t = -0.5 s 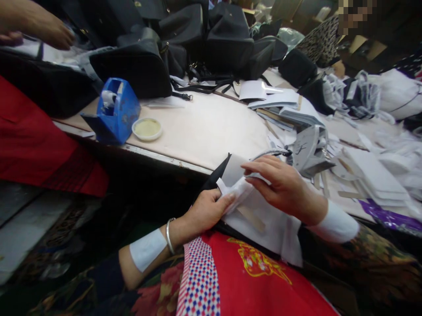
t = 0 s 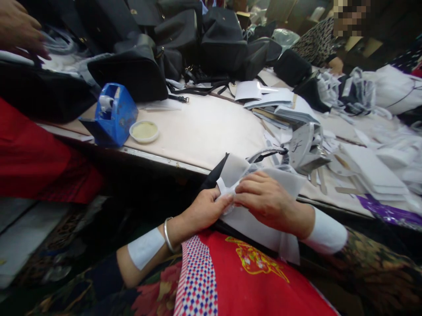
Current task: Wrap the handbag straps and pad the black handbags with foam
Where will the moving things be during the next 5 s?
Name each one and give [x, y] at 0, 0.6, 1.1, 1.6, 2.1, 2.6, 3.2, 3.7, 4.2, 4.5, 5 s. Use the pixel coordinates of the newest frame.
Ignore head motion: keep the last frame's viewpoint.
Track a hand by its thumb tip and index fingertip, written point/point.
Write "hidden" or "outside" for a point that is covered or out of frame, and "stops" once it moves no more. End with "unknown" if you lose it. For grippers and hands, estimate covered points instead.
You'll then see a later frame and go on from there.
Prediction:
black handbag with white foam padding: [253, 211] [251, 211] [250, 211] [249, 211] [248, 212] [249, 210] [249, 209] [248, 211] [248, 209] [248, 205] [252, 200]
black strap in translucent sleeve: [232, 191] [225, 191] [225, 193] [226, 196] [225, 198] [227, 196] [227, 197] [225, 199] [222, 198] [224, 198] [226, 194]
small white foam strip: [226, 192] [222, 193] [226, 191] [228, 196] [223, 202] [228, 197] [228, 200] [225, 202] [220, 201] [222, 200] [223, 197]
right hand: [238, 201]/[234, 205] [226, 190]/[222, 196] [229, 190]/[222, 190] [228, 191]/[227, 197] [229, 192]/[229, 196] [229, 187]/[224, 190] [230, 191]/[229, 196] [228, 193]/[229, 196] [224, 198]/[232, 204] [228, 209]/[223, 198] [231, 205]/[225, 194]

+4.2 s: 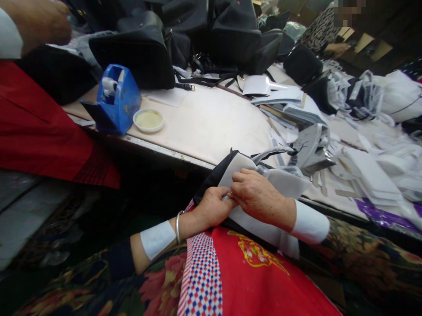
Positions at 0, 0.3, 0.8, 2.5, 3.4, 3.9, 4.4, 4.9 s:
black handbag with white foam padding: [254, 206] [255, 202] [259, 198] [264, 201] [254, 194] [256, 192] [265, 195] [264, 195]
black strap in translucent sleeve: [228, 194] [231, 193] [233, 190] [247, 186] [245, 187] [247, 187] [244, 183] [242, 181]
small white foam strip: [226, 197] [229, 196] [230, 192] [235, 193] [235, 193] [237, 193] [234, 190] [232, 189]
left hand: [238, 199]/[233, 207] [240, 198]/[240, 203] [244, 197]/[239, 202] [245, 197]/[241, 197] [237, 198]/[238, 194] [236, 198]/[237, 194] [242, 194]/[239, 196] [243, 192]/[242, 196]
right hand: [230, 194]/[237, 200] [234, 205]/[229, 194] [237, 201]/[232, 189] [333, 169]/[328, 177] [240, 194]/[246, 208] [241, 199]/[246, 208] [240, 200]/[238, 200] [238, 197]/[233, 198]

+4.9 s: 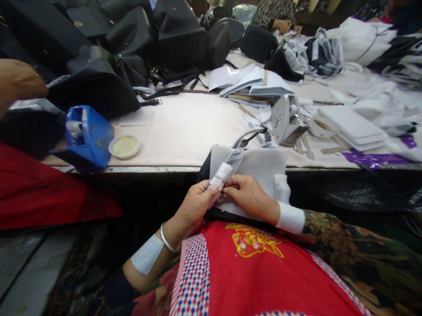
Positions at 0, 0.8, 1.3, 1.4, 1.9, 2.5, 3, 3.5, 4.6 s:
black handbag with white foam padding: [245, 180] [247, 187] [248, 187] [249, 186] [249, 181] [253, 182] [242, 186] [226, 187] [241, 193]
black strap in translucent sleeve: [222, 175] [228, 171] [242, 182] [245, 183] [247, 172] [241, 177] [233, 181] [217, 184] [270, 154]
black strap in translucent sleeve: hidden hidden hidden hidden hidden hidden [270, 137] [282, 167] outside
small white foam strip: [216, 184] [218, 181] [218, 182] [220, 182] [223, 182] [218, 182] [212, 183] [197, 186] hidden
left hand: [223, 185]/[225, 188] [226, 188]/[216, 183] [230, 182]/[226, 184] [231, 180]/[227, 185] [237, 179]/[231, 176] [219, 171]/[211, 162] [217, 158]/[210, 151] [206, 158]/[197, 154] unknown
right hand: [224, 190]/[221, 193] [288, 170]/[284, 169] [262, 179]/[256, 176] [251, 179]/[245, 173] [238, 188]/[234, 189] [296, 153]/[289, 147] [273, 182]/[262, 185] [281, 171]/[274, 172] outside

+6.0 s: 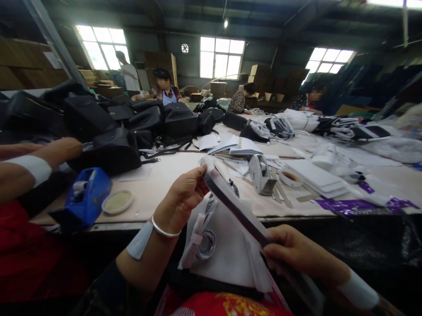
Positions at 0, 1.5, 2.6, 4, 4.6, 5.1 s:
black strap in translucent sleeve: [243, 215] [226, 197] [228, 206] [223, 214] stops
left hand: [206, 164]/[210, 165] [235, 194]/[239, 200] [239, 211]/[241, 216] [231, 228]/[228, 233] [228, 227]/[229, 233] [229, 227]/[226, 241]
right hand: [262, 249]/[268, 259] [231, 204]/[231, 221] [238, 225]/[243, 243] [230, 225]/[231, 231] [236, 213]/[236, 231] [235, 228]/[239, 240]

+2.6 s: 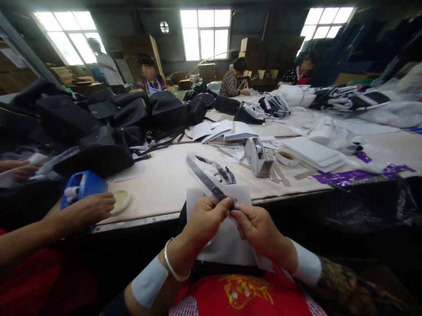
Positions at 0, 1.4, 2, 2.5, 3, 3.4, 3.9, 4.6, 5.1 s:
black strap in translucent sleeve: [221, 195] [218, 202] [220, 198] [218, 200] [224, 199] [225, 200] [222, 199] stops
left hand: [233, 199]/[236, 203] [226, 216]/[224, 220] [223, 214]/[225, 220] [225, 214]/[224, 228] [225, 221]/[224, 234] [227, 223]/[225, 234] [222, 213]/[222, 221] [221, 219]/[220, 227] [223, 227]/[230, 230]
right hand: [233, 211]/[240, 228] [226, 212]/[228, 218] [230, 201]/[232, 218] [231, 215]/[236, 226] [222, 215]/[228, 225] [224, 219]/[223, 225] [227, 223]/[230, 232] [229, 226]/[228, 235] [224, 221]/[221, 225]

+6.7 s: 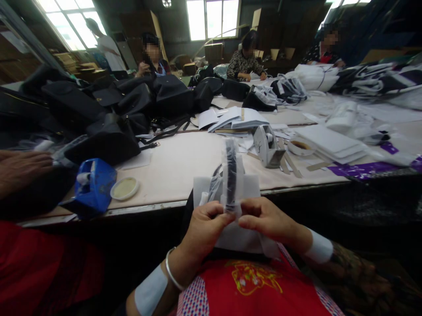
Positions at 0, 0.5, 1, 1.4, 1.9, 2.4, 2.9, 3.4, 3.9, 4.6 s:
black strap in translucent sleeve: [231, 190] [224, 191] [230, 189] [231, 193] [231, 194] [235, 195] [235, 195] [233, 196] [238, 196] [238, 193]
left hand: [237, 213]/[233, 219] [230, 217]/[231, 220] [231, 213]/[234, 218] [236, 223]/[241, 221] [235, 214]/[236, 219] unknown
right hand: [234, 222]/[232, 221] [231, 214]/[237, 222] [231, 217]/[230, 217] [231, 210]/[234, 214] [237, 218]/[239, 223] [236, 211]/[242, 220] [241, 221]/[246, 228] [245, 202]/[253, 217] [239, 199]/[243, 209] [245, 214]/[242, 222]

